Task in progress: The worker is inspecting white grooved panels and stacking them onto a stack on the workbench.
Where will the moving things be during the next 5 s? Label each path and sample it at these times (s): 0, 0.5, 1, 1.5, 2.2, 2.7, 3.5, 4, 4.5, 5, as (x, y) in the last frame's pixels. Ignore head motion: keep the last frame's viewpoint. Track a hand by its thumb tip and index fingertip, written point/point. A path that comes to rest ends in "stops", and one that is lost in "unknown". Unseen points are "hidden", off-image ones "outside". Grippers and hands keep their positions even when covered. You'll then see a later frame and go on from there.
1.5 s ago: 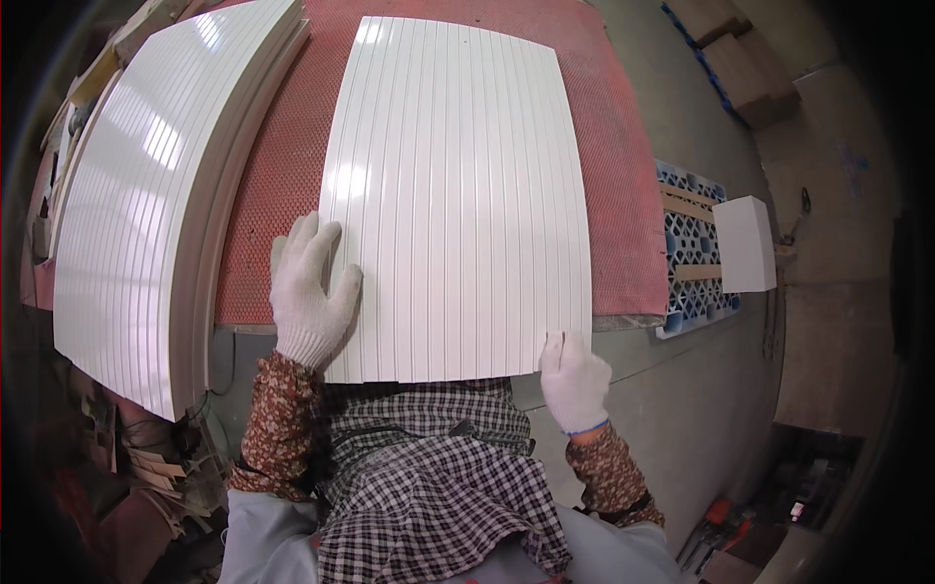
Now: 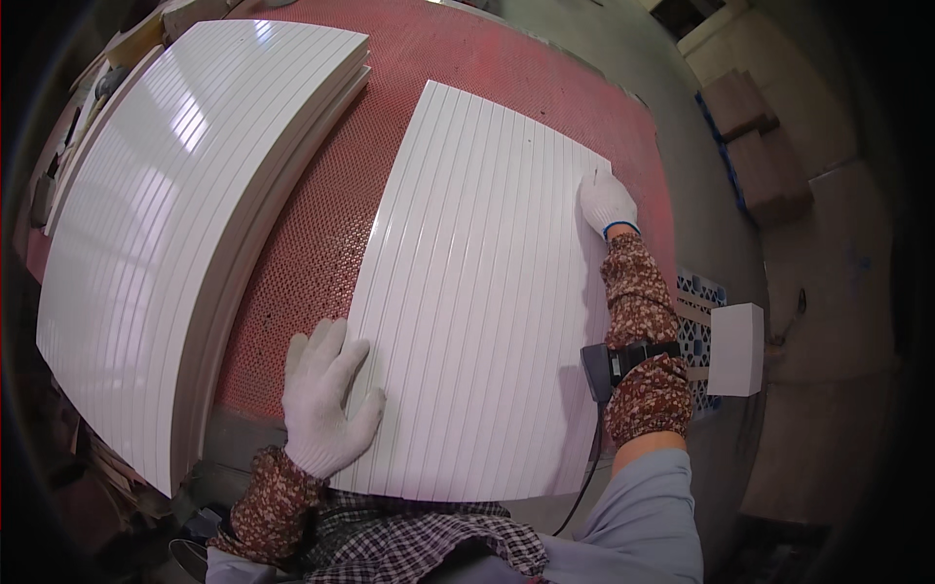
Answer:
white grooved panel: (479, 277) (489, 453) (473, 455) (493, 479) (489, 224) (483, 355) (429, 401) (451, 435) (461, 467) (463, 356)
small folded sandpaper piece: (593, 174) (572, 477) (532, 562) (538, 558) (581, 153) (594, 183) (539, 408) (505, 542) (502, 569) (545, 355)
left hand: (366, 402)/(359, 354) (362, 501)/(344, 463) (364, 495)/(343, 456) (379, 524)/(355, 488) (370, 351)/(362, 299) (382, 489)/(370, 454) (325, 450)/(310, 410) (358, 463)/(345, 430) (353, 498)/(334, 462) (354, 422)/(341, 383)
right hand: (590, 180)/(596, 187) (569, 486)/(577, 484) (525, 562)/(529, 570) (536, 559)/(543, 561) (580, 157)/(587, 168) (595, 189)/(596, 192) (534, 413)/(549, 415) (498, 542)/(505, 548) (497, 567)/(503, 575) (539, 358)/(549, 363)

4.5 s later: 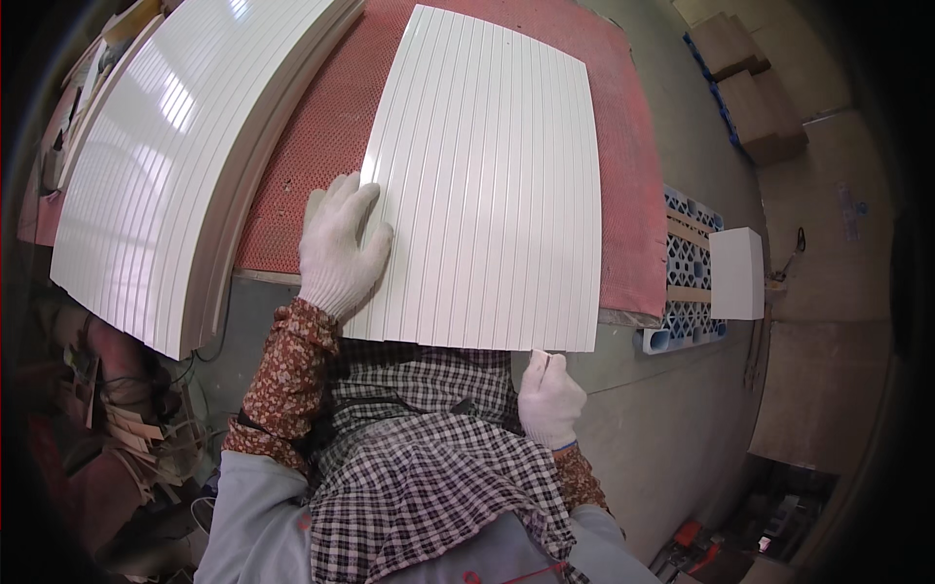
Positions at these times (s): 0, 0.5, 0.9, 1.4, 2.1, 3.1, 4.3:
white grooved panel: (485, 171) (476, 95) (464, 40) (469, 159) (451, 128) (462, 104) (500, 65)
small folded sandpaper piece: (541, 358) (543, 132) (530, 11) (543, 52) (546, 199) (513, 275) (558, 15)
left hand: (379, 225)/(363, 187) (384, 153)/(374, 125) (384, 111)/(380, 83) (394, 291)/(380, 253) (335, 211)/(323, 168) (372, 151)/(363, 122) (436, 150)/(430, 114)
right hand: (534, 353)/(542, 369) (539, 130)/(549, 143) (529, 12)/(537, 21) (542, 53)/(548, 59) (538, 196)/(554, 212) (508, 271)/(518, 287) (558, 16)/(561, 22)

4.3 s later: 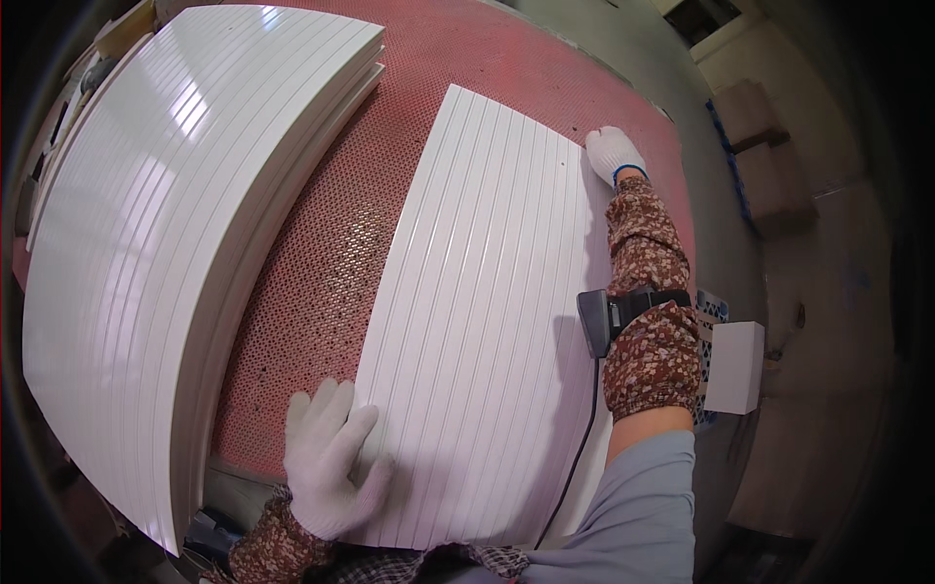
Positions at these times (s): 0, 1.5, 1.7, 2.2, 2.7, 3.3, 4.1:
white grooved panel: (495, 295) (427, 227) (430, 218) (446, 160) (473, 352) (466, 355) (441, 237)
small folded sandpaper piece: (595, 133) (464, 436) (465, 437) (534, 208) (582, 158) (587, 154) (482, 409)
left hand: (381, 461)/(371, 412) (324, 268)/(320, 232) (319, 265)/(315, 229) (300, 260)/(296, 204) (327, 507)/(314, 468) (317, 481)/(306, 443) (339, 280)/(334, 249)
right hand: (595, 137)/(596, 141) (456, 432)/(467, 457) (459, 433)/(470, 455) (529, 206)/(546, 226) (582, 163)/(589, 172) (588, 156)/(595, 167) (473, 409)/(485, 424)

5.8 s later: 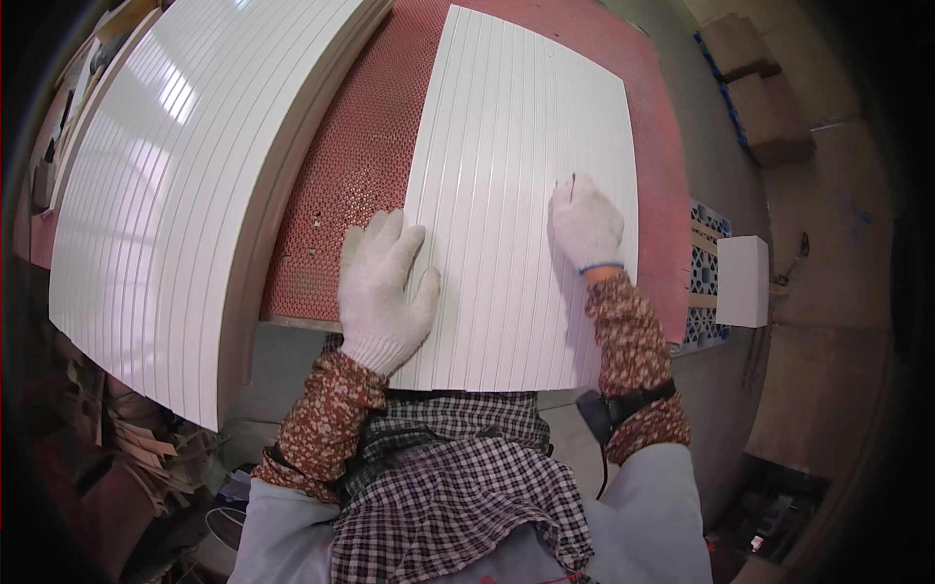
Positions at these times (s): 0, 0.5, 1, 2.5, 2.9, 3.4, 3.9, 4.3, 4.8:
white grooved panel: (523, 190) (525, 365) (465, 240) (613, 447) (545, 376) (496, 280) (563, 229) (737, 321) outside
small folded sandpaper piece: (567, 180) (556, 156) (513, 89) (623, 501) (569, 463) (529, 326) (557, 138) (711, 153) (669, 331)
left hand: (419, 276)/(412, 241) (453, 492)/(443, 472) (384, 389)/(376, 354) (545, 494)/(534, 477) (487, 426)/(470, 401) (441, 350)/(428, 322) (527, 340)/(515, 306) (705, 434)/(705, 413) outside
right hand: (561, 186)/(572, 198) (552, 166)/(559, 162) (514, 95)/(519, 100) (620, 505)/(624, 507) (566, 463)/(573, 472) (523, 333)/(535, 336) (557, 142)/(565, 146) (717, 158)/(708, 153) (675, 351)/(672, 328)

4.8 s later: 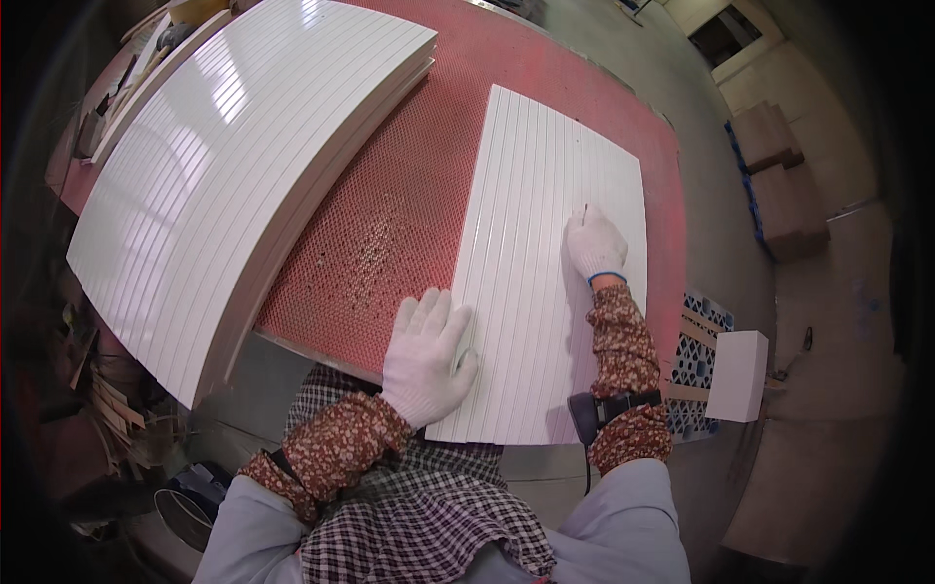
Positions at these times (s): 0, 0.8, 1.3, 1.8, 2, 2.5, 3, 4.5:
white grooved panel: (549, 263) (427, 242) (427, 230) (541, 209) (597, 192) (606, 192) (605, 185) (585, 189)
small folded sandpaper piece: (580, 210) (444, 323) (446, 315) (556, 167) (601, 142) (608, 125) (612, 176) (589, 229)
left hand: (464, 353)/(462, 311) (394, 272)/(390, 254) (389, 270)/(386, 252) (494, 271)/(493, 243) (565, 248)/(565, 226) (581, 253)/(577, 232) (566, 238)/(564, 211) (549, 237)/(546, 213)
right hand: (578, 211)/(587, 219) (439, 322)/(444, 330) (443, 315)/(450, 322) (554, 168)/(561, 174) (601, 142)/(604, 146) (608, 125)/(609, 129) (611, 176)/(617, 185) (586, 232)/(592, 238)

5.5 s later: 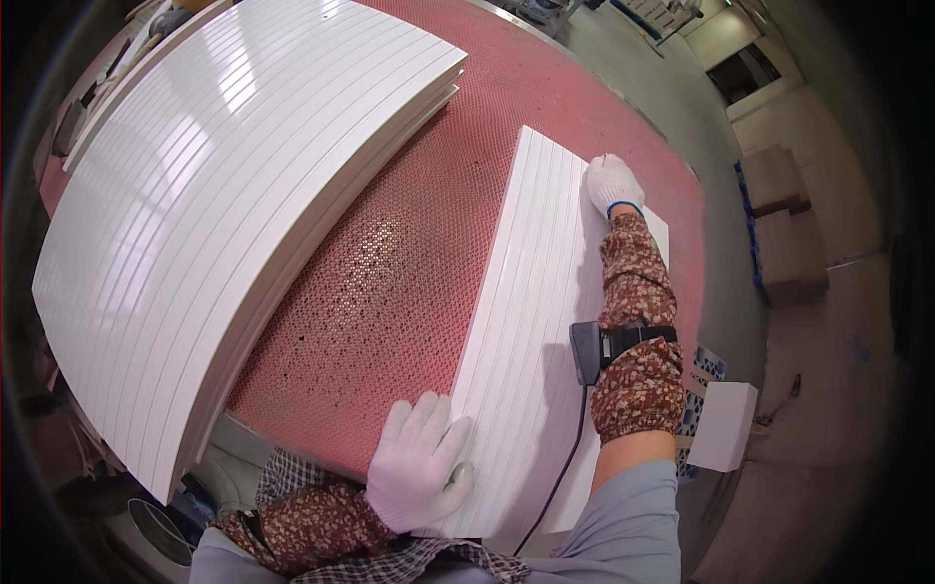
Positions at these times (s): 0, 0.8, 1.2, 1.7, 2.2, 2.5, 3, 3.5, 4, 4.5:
white grooved panel: (565, 321) (504, 305) (501, 306) (508, 274) (526, 280) (519, 323) (550, 281) (523, 310) (504, 312) (499, 296)
small folded sandpaper piece: (599, 159) (503, 419) (491, 455) (500, 411) (544, 188) (544, 165) (570, 156) (520, 358) (486, 460) (483, 437)
left hand: (460, 469)/(460, 426) (428, 363)/(425, 323) (428, 359)/(425, 322) (430, 349)/(428, 313) (440, 409)/(439, 361) (432, 488)/(427, 440) (457, 415)/(459, 368) (445, 379)/(442, 333) (428, 367)/(427, 336) (422, 364)/(420, 334)
right hand: (597, 159)/(600, 168) (496, 422)/(507, 431) (484, 456)/(492, 472) (493, 413)/(504, 419) (541, 189)/(553, 199) (545, 163)/(552, 173) (568, 157)/(574, 168) (514, 361)/(526, 370) (477, 462)/(485, 475) (479, 437)/(489, 443)

